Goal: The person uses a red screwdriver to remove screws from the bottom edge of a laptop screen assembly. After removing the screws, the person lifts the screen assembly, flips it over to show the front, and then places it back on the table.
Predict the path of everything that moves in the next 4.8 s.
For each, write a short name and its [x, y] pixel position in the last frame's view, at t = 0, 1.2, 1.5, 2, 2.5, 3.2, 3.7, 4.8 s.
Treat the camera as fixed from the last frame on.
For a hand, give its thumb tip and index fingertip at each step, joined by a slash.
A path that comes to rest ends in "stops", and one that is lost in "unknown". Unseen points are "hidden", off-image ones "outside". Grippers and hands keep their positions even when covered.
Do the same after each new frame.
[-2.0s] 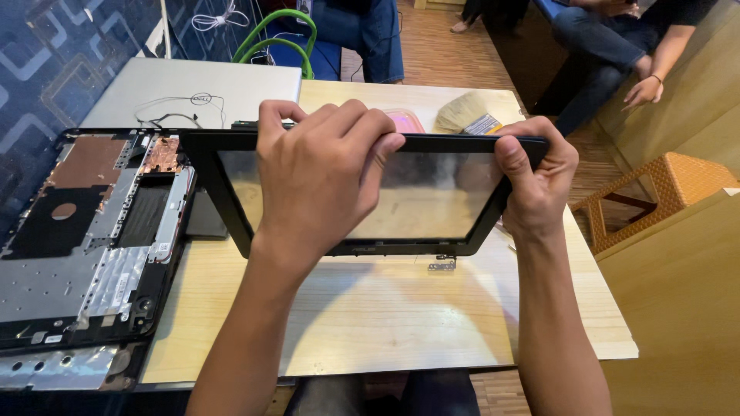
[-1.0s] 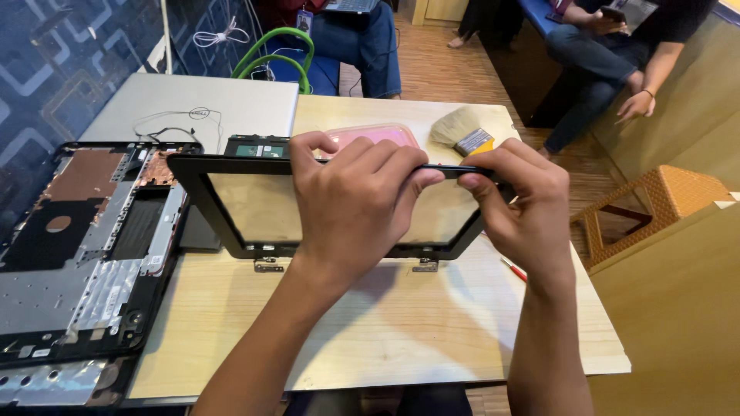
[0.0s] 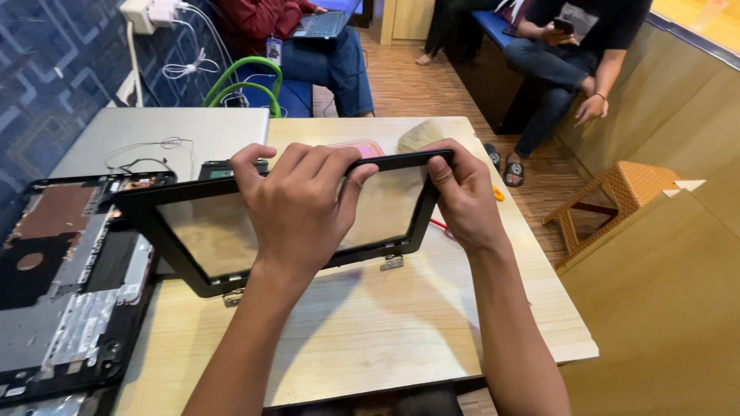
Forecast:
black ASUS laptop screen assembly: [296, 222] [307, 210] [297, 216] [279, 227] [293, 230] [308, 230] [322, 226] [338, 222]
left hand: [364, 157]/[357, 158] [203, 188]/[205, 172] [197, 191]/[208, 180] [169, 197]/[196, 192] [178, 215]/[201, 205] [222, 302]/[225, 303] [207, 305]/[215, 299] [315, 301]/[175, 267]
right hand: [433, 157]/[421, 160] [323, 167]/[309, 167] [238, 185]/[230, 173] [223, 187]/[225, 194] [214, 191]/[218, 193] [210, 193]/[213, 187] [419, 251]/[467, 201] [393, 291]/[456, 254]

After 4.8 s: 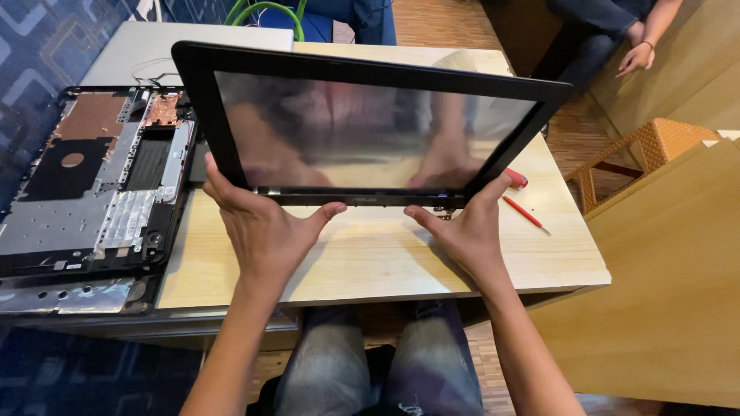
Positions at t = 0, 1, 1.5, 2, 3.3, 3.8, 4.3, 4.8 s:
black ASUS laptop screen assembly: [368, 133] [349, 116] [374, 92] [405, 92] [386, 130] [429, 136] [363, 134] [355, 149]
left hand: [341, 212]/[212, 159] [306, 185]/[222, 149] [369, 181]/[370, 180] [397, 183]/[399, 190] [297, 204]/[305, 184] [251, 206]/[266, 186] [229, 220]/[232, 213] [222, 227]/[228, 211]
right hand: [416, 209]/[482, 176] [448, 196]/[442, 181] [473, 189]/[471, 170] [442, 199]/[434, 188] [448, 205]/[443, 187] [474, 206]/[467, 192] [515, 218]/[503, 194] [512, 220]/[500, 199]

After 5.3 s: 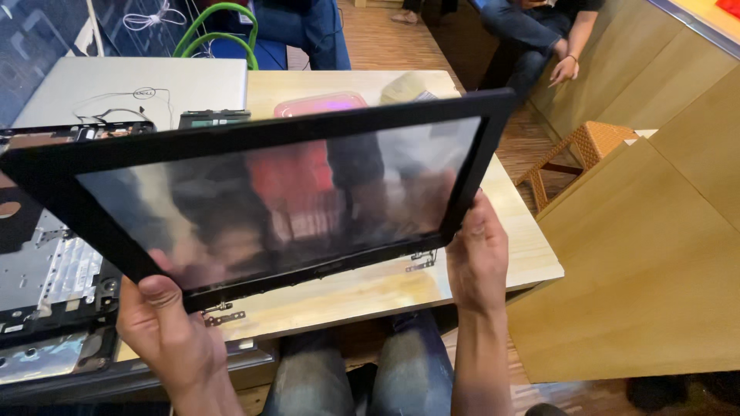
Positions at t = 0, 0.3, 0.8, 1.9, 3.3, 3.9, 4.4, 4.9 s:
black ASUS laptop screen assembly: [298, 208] [317, 216] [359, 222] [353, 234] [242, 326] [240, 301] [333, 220] [294, 255]
left hand: [149, 277]/[170, 259] [168, 277]/[189, 264] [133, 263]/[193, 254] [87, 251]/[189, 257] [239, 260]/[251, 259] [195, 270]/[238, 276] [206, 261]/[232, 248] [188, 246]/[229, 237]
right hand: [473, 208]/[446, 188] [495, 197]/[473, 194] [524, 215]/[489, 199] [571, 176]/[517, 195] [416, 363]/[417, 350] [402, 352]/[427, 365] unknown

